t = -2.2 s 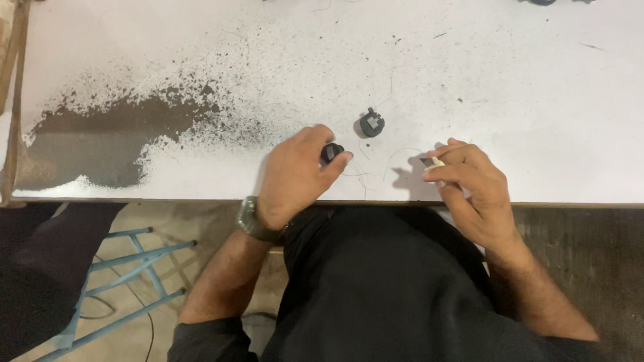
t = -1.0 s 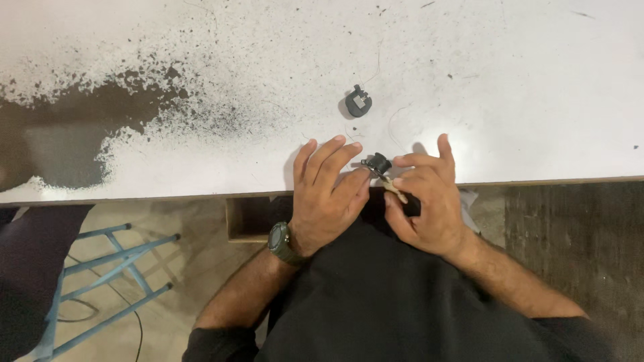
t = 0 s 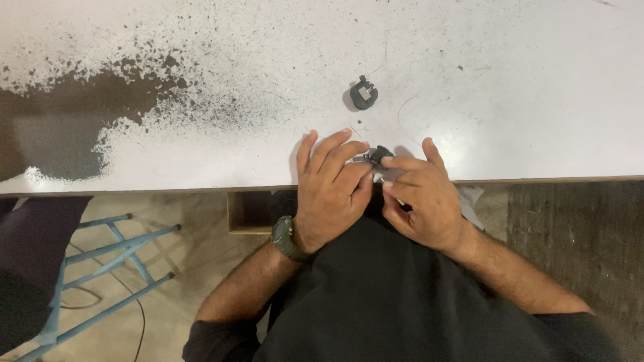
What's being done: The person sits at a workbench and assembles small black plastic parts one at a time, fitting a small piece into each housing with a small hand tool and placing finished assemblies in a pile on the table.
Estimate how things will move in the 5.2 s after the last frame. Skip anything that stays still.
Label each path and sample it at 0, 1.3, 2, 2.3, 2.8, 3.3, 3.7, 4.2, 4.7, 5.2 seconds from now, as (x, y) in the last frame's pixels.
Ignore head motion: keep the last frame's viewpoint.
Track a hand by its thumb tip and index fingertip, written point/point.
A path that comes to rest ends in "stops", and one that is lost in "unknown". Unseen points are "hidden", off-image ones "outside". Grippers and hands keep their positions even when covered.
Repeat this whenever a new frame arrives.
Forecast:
small blade with yellowish taped handle: (399, 201) (399, 139) (402, 161) (393, 186) (395, 189) (429, 135) (397, 133) (403, 135) (402, 186) (404, 185)
black plastic coil bobbin: (379, 157) (388, 157) (384, 160) (379, 164) (380, 164) (432, 100) stops
black plastic coil bobbin: (363, 95) (363, 95) (363, 95) (363, 95) (363, 95) (364, 91) (382, 155) (390, 157) stops
left hand: (368, 171)/(367, 170) (361, 171)/(361, 162) (361, 169)/(354, 167) (365, 174)/(357, 172) (365, 174)/(358, 171) (381, 106)/(357, 89) (372, 174)/(365, 143) (372, 172)/(376, 165) (378, 175)/(375, 164) (377, 174)/(380, 172)
right hand: (388, 186)/(390, 186) (383, 174)/(394, 151) (389, 180)/(394, 169) (385, 185)/(390, 174) (385, 185)/(388, 178) (428, 156)/(419, 144) (380, 174)/(386, 144) (386, 174)/(393, 147) (400, 187)/(406, 178) (395, 182)/(400, 177)

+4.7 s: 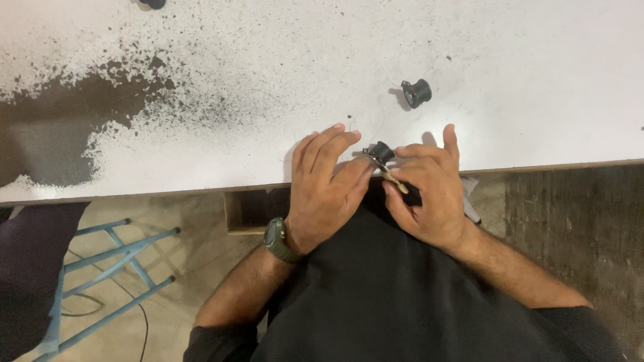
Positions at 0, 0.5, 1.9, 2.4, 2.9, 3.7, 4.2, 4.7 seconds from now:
small blade with yellowish taped handle: (394, 181) (396, 180) (429, 140) (395, 138) (396, 141) (392, 184) (380, 169) (399, 144)
left hand: (369, 171)/(366, 160) (368, 169)/(371, 167) (352, 163)/(350, 145) (358, 165)/(354, 157) (362, 164)/(359, 159) (362, 170)/(355, 167) (361, 170)/(357, 163) (369, 172)/(381, 129)
right hand: (393, 182)/(398, 172) (388, 177)/(392, 172) (413, 158)/(408, 150) (378, 174)/(388, 152) (378, 175)/(389, 155) (382, 182)/(386, 173) (391, 176)/(387, 169) (395, 161)/(385, 156)

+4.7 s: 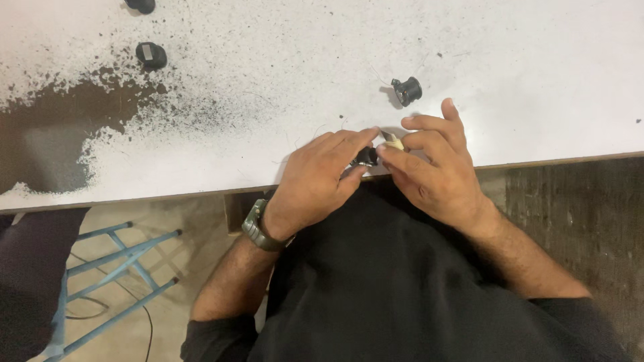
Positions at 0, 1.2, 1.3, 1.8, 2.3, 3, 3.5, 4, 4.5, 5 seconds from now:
small blade with yellowish taped handle: (392, 142) (395, 76) (421, 34) (275, 154) (384, 130) (374, 124) (386, 132) (385, 176) stops
black plastic coil bobbin: (141, 4) (141, 4) (141, 4) (141, 4) outside (295, 92) stops
black plastic coil bobbin: (151, 55) (151, 55) (151, 55) (163, 74) (242, 105) (353, 148) (369, 150) stops
left hand: (363, 171)/(373, 127) (194, 54)/(152, 25) (155, 42)/(103, 22) (175, 80)/(162, 41) outside (362, 162)/(343, 143) (356, 164)/(359, 150) (356, 165)/(354, 156) (357, 165)/(357, 163) (357, 165)/(356, 158)
right hand: (390, 159)/(378, 154) (413, 105)/(399, 83) (429, 60)/(419, 51) (294, 201)/(282, 178) (388, 166)/(382, 152) (367, 169)/(368, 136) (373, 168)/(379, 143) (382, 178)/(385, 168) stops

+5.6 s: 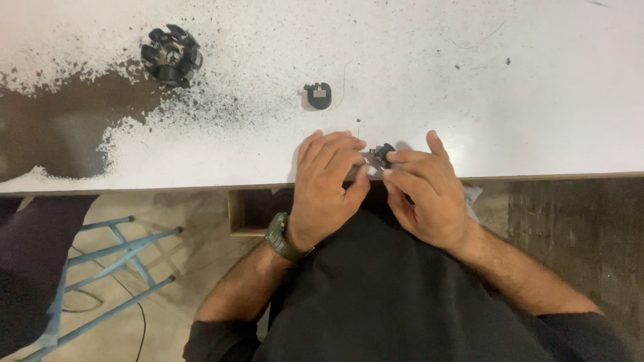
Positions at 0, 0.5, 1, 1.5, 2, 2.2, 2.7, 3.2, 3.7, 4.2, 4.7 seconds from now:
small blade with yellowish taped handle: (385, 172) (405, 135) (406, 138) (393, 145) (400, 168) (399, 187) (406, 179) (417, 139) (400, 140) (411, 137) (405, 182)
black plastic coil bobbin: (319, 96) (319, 96) (319, 96) (319, 96) (319, 96) (319, 96) (319, 96) (329, 101) (384, 162) stops
black plastic coil bobbin: (384, 155) (385, 154) (388, 154) (380, 165) (388, 160) (389, 160) (392, 153) (495, 36) stops
left hand: (365, 168)/(365, 154) (364, 160)/(360, 155) (368, 166)/(366, 153) (367, 165)/(361, 156) (371, 172)/(360, 169) (373, 171)/(364, 167) (374, 173)/(363, 168) (354, 103)/(329, 96) (366, 184)/(359, 171) (370, 176)/(373, 165) (372, 174)/(371, 162)
right hand: (397, 176)/(393, 173) (389, 171)/(396, 149) (387, 172)/(399, 150) (383, 180)/(390, 158) (392, 182)/(397, 172) (394, 187)/(398, 176) (403, 167)/(405, 162) (420, 156)/(409, 147) (382, 178)/(387, 150) (384, 177)/(397, 149) (404, 183)/(410, 176)

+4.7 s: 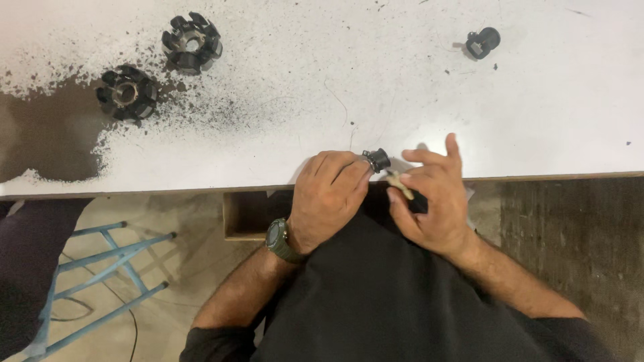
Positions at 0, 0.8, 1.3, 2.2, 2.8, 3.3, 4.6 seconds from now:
small blade with yellowish taped handle: (399, 184) (393, 186) (393, 186) (401, 132) (389, 142) (392, 139) (394, 188)
left hand: (367, 177)/(365, 165) (365, 179)/(368, 171) (361, 173)/(359, 168) (358, 164)/(356, 143) (360, 168)/(359, 161) (351, 168)/(348, 164) (362, 176)/(356, 176)
right hand: (397, 185)/(404, 178) (384, 183)/(387, 175) (383, 183)/(386, 178) (389, 172)/(392, 148) (377, 178)/(381, 154) (382, 176)/(384, 157) (387, 186)/(389, 177)

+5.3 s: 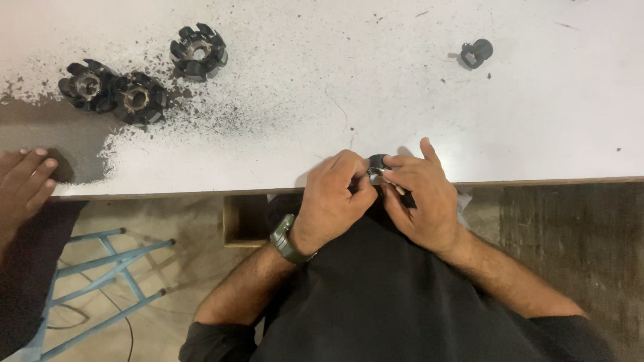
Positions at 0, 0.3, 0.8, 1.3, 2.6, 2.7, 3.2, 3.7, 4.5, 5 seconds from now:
small blade with yellowish taped handle: (395, 184) (390, 181) (394, 189) (394, 192) (394, 182) (395, 183) (398, 180) (399, 213) (396, 219) (396, 229)
black plastic coil bobbin: (378, 164) (379, 166) (376, 164) (375, 166) (376, 166) (377, 166) (378, 167) (383, 190) (386, 196) (388, 206)
left hand: (364, 177)/(358, 175) (364, 180)/(359, 177) (362, 180)/(357, 178) (363, 181)/(358, 178) (363, 179)/(358, 177) (364, 180)/(359, 176) (374, 183)/(378, 151) (369, 202)/(383, 170) (372, 206)/(385, 174) (375, 205)/(387, 182)
right hand: (387, 184)/(388, 174) (386, 184)/(386, 177) (387, 188)/(391, 179) (384, 190)/(386, 183) (391, 186)/(390, 175) (392, 185)/(392, 173) (397, 185)/(401, 172) (399, 219)/(412, 208) (393, 225)/(408, 215) (394, 234)/(403, 222)

